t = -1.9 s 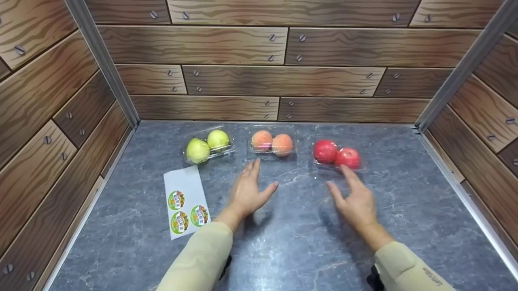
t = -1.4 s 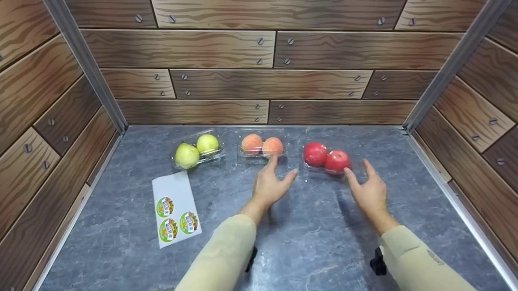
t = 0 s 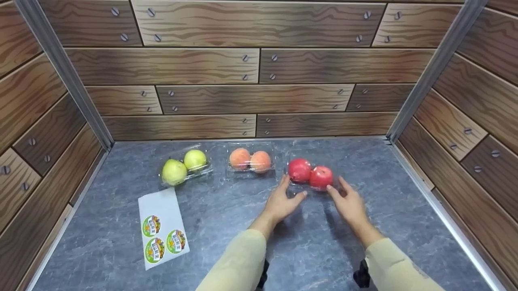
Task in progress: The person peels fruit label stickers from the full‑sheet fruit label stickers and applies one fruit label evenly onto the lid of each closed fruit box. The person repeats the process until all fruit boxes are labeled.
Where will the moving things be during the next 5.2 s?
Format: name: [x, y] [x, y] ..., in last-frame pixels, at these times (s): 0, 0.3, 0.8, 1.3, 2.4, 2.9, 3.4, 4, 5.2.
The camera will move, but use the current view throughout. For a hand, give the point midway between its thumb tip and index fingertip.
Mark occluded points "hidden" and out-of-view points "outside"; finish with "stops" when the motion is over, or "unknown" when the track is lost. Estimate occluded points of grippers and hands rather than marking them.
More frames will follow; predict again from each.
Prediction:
clear plastic box of red apples: [311, 175] [307, 182] [299, 191] [292, 197] [278, 204] [272, 206] [264, 207] stops
left hand: [303, 185] [298, 193] [289, 204] [283, 213] [269, 212] [262, 215] [253, 217] [251, 217] [180, 201]
right hand: [341, 185] [338, 191] [330, 200] [324, 206] [309, 208] [301, 212] [294, 216] [289, 217] [230, 234]

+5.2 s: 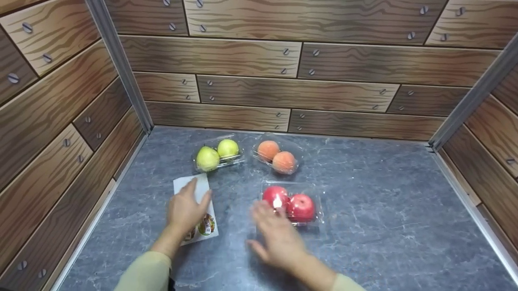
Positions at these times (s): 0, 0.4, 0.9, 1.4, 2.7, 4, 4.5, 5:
white sheet of fruit labels: [197, 209] [196, 209] [197, 208] [197, 209] [209, 212] [231, 191] [252, 187] [258, 189]
round fruit label sticker: [207, 225] [206, 224] [205, 224] [205, 226] [217, 227] [243, 200] [263, 198] [268, 196]
left hand: [213, 187] [194, 191] [198, 194] [200, 195] [218, 219] [239, 194] [261, 190] [269, 189]
right hand: [258, 224] [224, 225] [219, 228] unknown

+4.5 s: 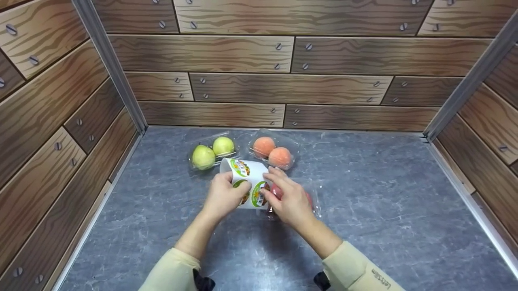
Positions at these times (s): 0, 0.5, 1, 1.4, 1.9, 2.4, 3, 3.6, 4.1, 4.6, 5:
white sheet of fruit labels: [248, 184] [254, 185] [256, 187] [256, 187] [257, 187] [256, 187] [246, 188] [229, 189] [209, 205] [204, 207] [202, 207]
round fruit label sticker: [260, 194] [265, 193] [267, 194] [267, 194] [268, 196] [266, 197] [259, 196] [269, 191] [278, 185] [281, 185] [283, 184]
left hand: [258, 186] [265, 185] [268, 186] [268, 184] [267, 184] [264, 186] [251, 185] [236, 186] [217, 205] [210, 210] [206, 212]
right hand: [270, 186] [276, 185] [277, 187] [278, 187] [279, 187] [279, 189] [277, 193] [282, 193] [296, 188] [299, 187] [302, 187]

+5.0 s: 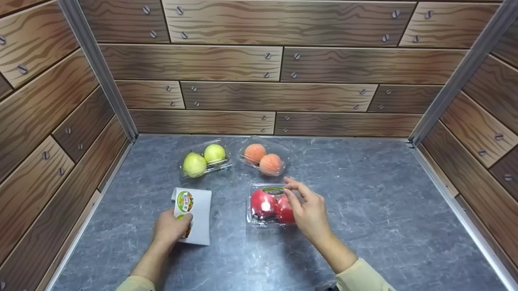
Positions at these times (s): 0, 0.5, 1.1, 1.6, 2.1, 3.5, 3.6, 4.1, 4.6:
round fruit label sticker: [274, 190] [275, 190] [275, 190] [269, 188] [271, 189] [276, 178] [277, 178] [276, 180] [276, 189]
left hand: [197, 219] [191, 200] [255, 189] [273, 196] [277, 196] [274, 183] [275, 183] [272, 188] [271, 191]
right hand: [291, 193] [293, 192] [286, 193] [281, 193] [280, 195] [294, 186] [294, 186] [294, 189] [296, 196]

